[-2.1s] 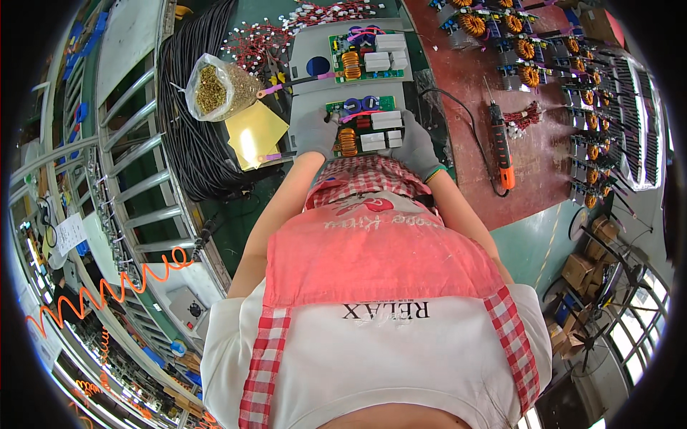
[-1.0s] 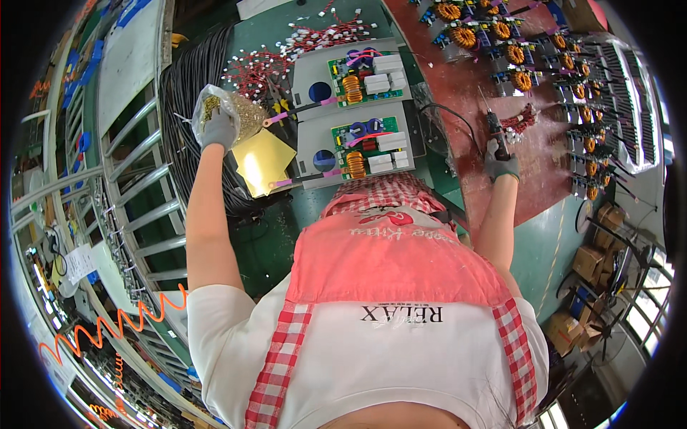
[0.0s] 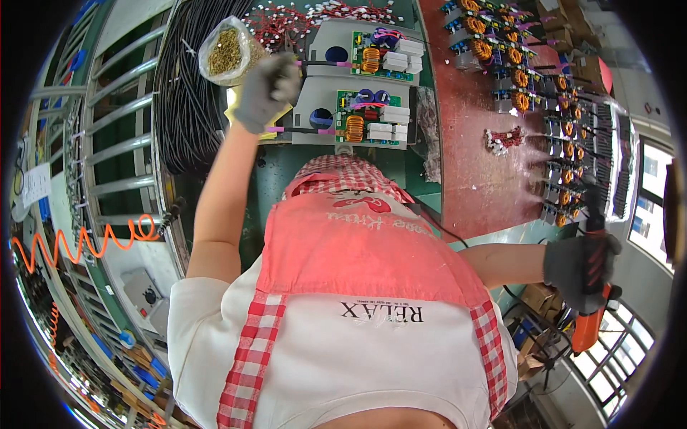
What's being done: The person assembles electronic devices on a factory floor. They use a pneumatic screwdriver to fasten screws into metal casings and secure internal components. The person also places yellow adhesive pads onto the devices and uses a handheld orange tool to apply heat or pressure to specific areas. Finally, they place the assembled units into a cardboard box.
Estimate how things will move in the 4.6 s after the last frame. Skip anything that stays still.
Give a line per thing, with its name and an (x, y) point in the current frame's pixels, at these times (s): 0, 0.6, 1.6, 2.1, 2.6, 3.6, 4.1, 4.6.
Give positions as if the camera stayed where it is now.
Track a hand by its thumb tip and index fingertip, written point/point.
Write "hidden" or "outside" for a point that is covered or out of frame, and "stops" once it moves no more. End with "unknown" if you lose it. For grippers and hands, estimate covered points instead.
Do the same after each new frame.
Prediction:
orange and black electric screwdriver: (594, 266) (493, 170) (391, 48) (369, 53) (398, 40) (521, 266) (519, 246) (522, 204)
left hand: (275, 57)/(288, 62) (357, 112)/(375, 114) (346, 108)/(338, 89) (340, 106)/(339, 87) (339, 106)/(332, 94) (373, 130)/(384, 145) (391, 141)/(405, 150) (394, 143)/(409, 151)
right hand: (601, 302)/(610, 282) (521, 185)/(542, 134) (385, 53)/(397, 36) (331, 90)/(330, 74) (340, 66)/(345, 48) (497, 254)/(533, 231) (509, 244)/(541, 214) (517, 199)/(533, 172)

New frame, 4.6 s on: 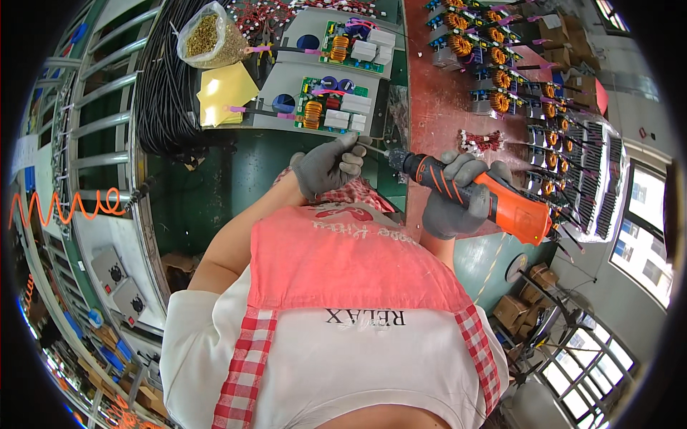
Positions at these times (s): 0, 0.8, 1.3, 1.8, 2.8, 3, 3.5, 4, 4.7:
orange and black electric screwdriver: (472, 192) (437, 146) (418, 148) (412, 150) (403, 129) (395, 126) (386, 123) (366, 124) (338, 103)
left hand: (351, 132)/(367, 141) (347, 131)/(355, 140) (350, 131)/(354, 139) (355, 141)/(356, 144) (308, 130)/(324, 133) (305, 127)/(321, 130) (297, 124)/(315, 127) (299, 132)/(311, 137) (292, 129)/(305, 136)
right hand: (475, 192)/(497, 162) (417, 133)/(434, 114) (380, 147)/(381, 127) (370, 149)/(373, 131) (406, 157)/(411, 98) (399, 155)/(402, 92) (398, 154)/(396, 90) (349, 140)/(349, 92) (310, 109)/(314, 77)

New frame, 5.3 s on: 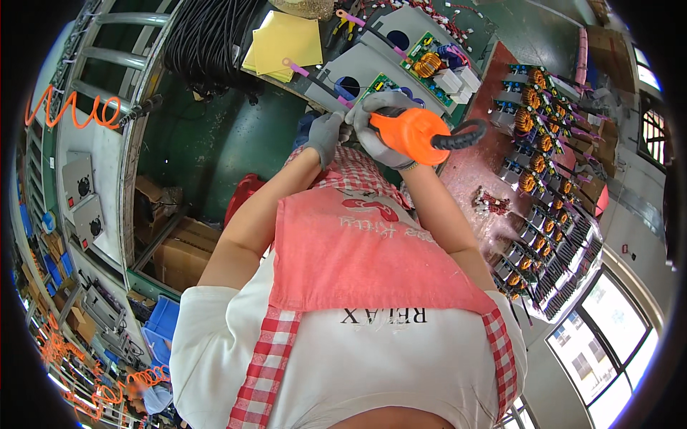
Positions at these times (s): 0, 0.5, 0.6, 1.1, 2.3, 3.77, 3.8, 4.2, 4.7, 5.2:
orange and black electric screwdriver: (408, 132) (515, 201) (521, 229) (519, 272) (523, 190) (556, 161) (558, 156) (557, 124) (539, 66) (514, 50)
left hand: (343, 115)/(348, 119) (352, 127)/(361, 130) (370, 135)/(379, 139) (419, 147)/(422, 156) (425, 105)/(422, 118) (418, 67)/(425, 74) (418, 64)/(425, 72) (421, 55)/(427, 68) (433, 50)/(426, 50) (424, 57)/(424, 40)
right hand: (360, 123)/(363, 105) (498, 191)/(533, 159) (517, 236)/(553, 206) (519, 283)/(547, 264) (515, 167)/(537, 169) (542, 146)/(563, 134) (547, 148)/(569, 136) (556, 128)/(572, 113) (524, 49)/(544, 49) (497, 32)/(519, 34)

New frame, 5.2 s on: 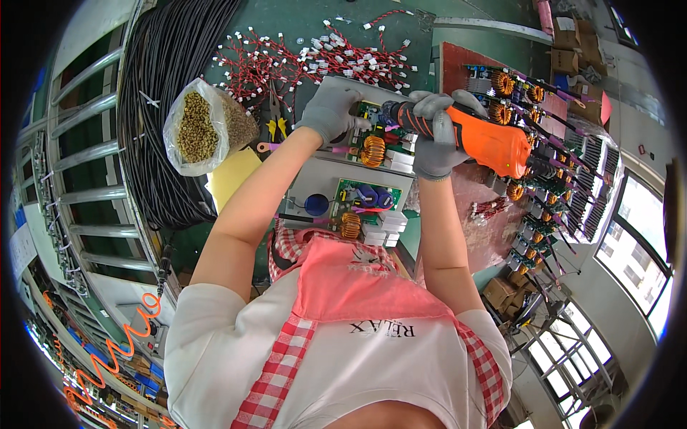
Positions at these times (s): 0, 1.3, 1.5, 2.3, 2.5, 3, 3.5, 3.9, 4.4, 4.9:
orange and black electric screwdriver: (459, 131) (441, 107) (454, 89) (509, 329) (508, 332) (503, 325) (500, 317) (500, 311) (491, 225) (482, 212)
left hand: (367, 125)/(359, 97) (365, 122)/(362, 97) (368, 120)/(365, 97) (388, 182)/(399, 185) (392, 193)/(403, 193) (389, 198)/(395, 208) (383, 193)/(388, 206) (383, 192)/(390, 207) (346, 195)/(355, 188) (341, 193)/(347, 183)
right hand: (432, 110)/(462, 94) (394, 95)/(405, 75) (416, 78)/(435, 60) (506, 335)/(540, 323) (504, 337)/(536, 325) (499, 331)/(526, 313) (497, 321)/(522, 304) (502, 316)/(528, 295) (477, 208)/(500, 199) (461, 200)/(479, 186)

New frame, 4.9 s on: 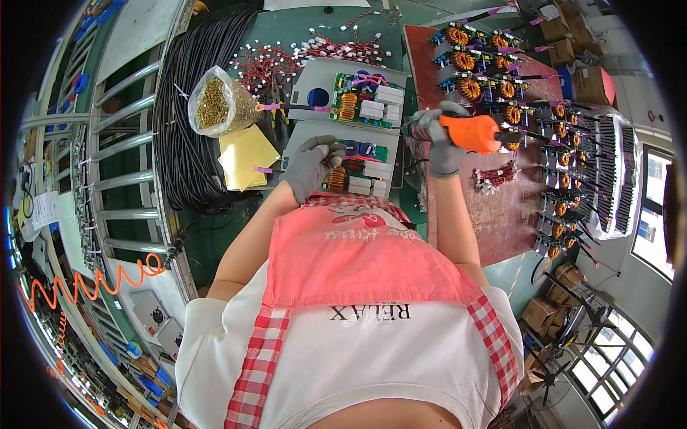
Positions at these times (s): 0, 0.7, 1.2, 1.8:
orange and black electric screwdriver: (456, 131) (435, 101) (462, 168) (457, 164)
left hand: (325, 145)/(332, 139) (333, 143)/(339, 141) (329, 136)/(340, 134) (331, 131)/(340, 138)
right hand: (429, 123)/(442, 104) (405, 108)/(409, 90) (433, 165)/(442, 127) (436, 171)/(444, 128)

